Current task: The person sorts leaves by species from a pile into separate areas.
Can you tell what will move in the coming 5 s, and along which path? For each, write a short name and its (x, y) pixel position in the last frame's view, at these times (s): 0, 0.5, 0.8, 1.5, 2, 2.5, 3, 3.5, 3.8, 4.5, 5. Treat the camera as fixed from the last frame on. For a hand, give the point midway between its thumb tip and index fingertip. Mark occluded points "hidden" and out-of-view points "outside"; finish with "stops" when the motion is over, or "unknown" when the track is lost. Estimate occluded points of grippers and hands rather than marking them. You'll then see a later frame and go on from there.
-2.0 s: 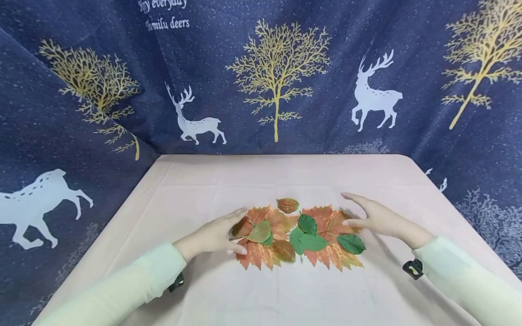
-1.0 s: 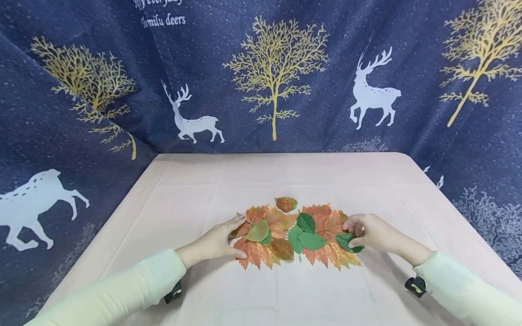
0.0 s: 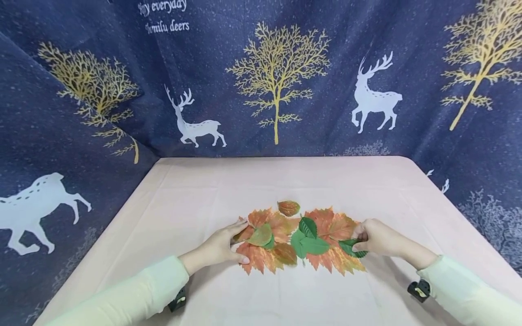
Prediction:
dark green veined leaf: (351, 248) (352, 248) (353, 244) (355, 238) (356, 226) (365, 210) (371, 195) (376, 188) (377, 184) (382, 180) (387, 178)
right hand: (354, 252) (356, 249) (355, 247) (355, 240) (357, 227) (367, 212) (373, 195) (378, 188) (381, 183) (386, 182) (393, 178)

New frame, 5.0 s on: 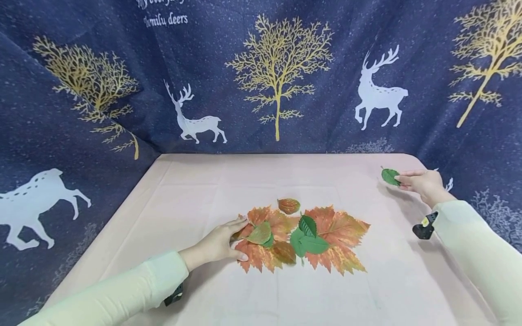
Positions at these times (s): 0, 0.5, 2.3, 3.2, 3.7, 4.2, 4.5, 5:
dark green veined leaf: (391, 177) (394, 181) (395, 187) stops

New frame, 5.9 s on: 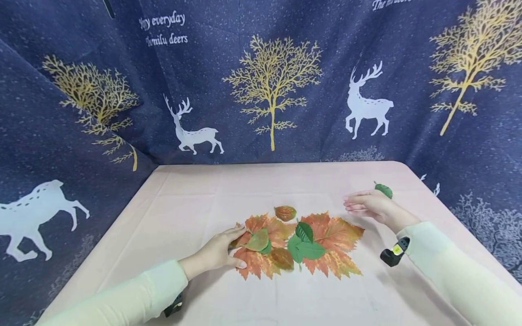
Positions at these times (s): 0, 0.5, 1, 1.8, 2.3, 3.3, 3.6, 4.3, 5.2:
dark green veined leaf: (304, 232) (304, 232) (304, 232) (304, 232) (303, 232) (304, 226) (307, 222) (312, 215) (324, 206)
right hand: (346, 199) (336, 202) (323, 213) (309, 226) (309, 229) (311, 224) (313, 221) (318, 216) (330, 207)

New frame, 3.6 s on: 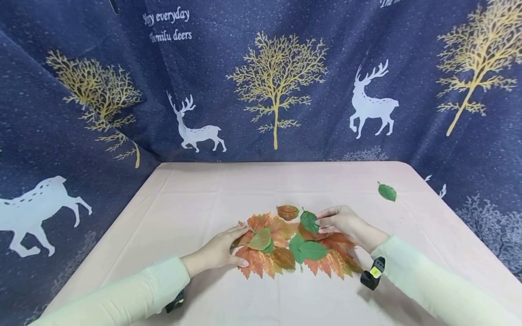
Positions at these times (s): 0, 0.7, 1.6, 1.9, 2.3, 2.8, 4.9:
dark green veined leaf: (310, 222) (315, 215) (327, 206) (332, 199) (341, 197) (346, 193) hidden
right hand: (316, 221) (321, 216) (333, 207) (338, 201) (348, 200) (354, 197) unknown

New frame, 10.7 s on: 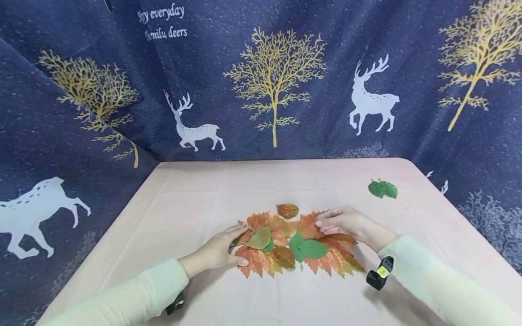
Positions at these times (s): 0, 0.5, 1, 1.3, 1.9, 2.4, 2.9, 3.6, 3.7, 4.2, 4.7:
light green oval leaf: (313, 249) (313, 249) (312, 250) (310, 247) (311, 246) (311, 243) (311, 239) (312, 235) (312, 234) (314, 231) (314, 230)
right hand: (316, 222) (313, 234) (315, 248) (315, 247) (315, 246) (315, 241) (314, 238) (318, 233) (318, 232) stops

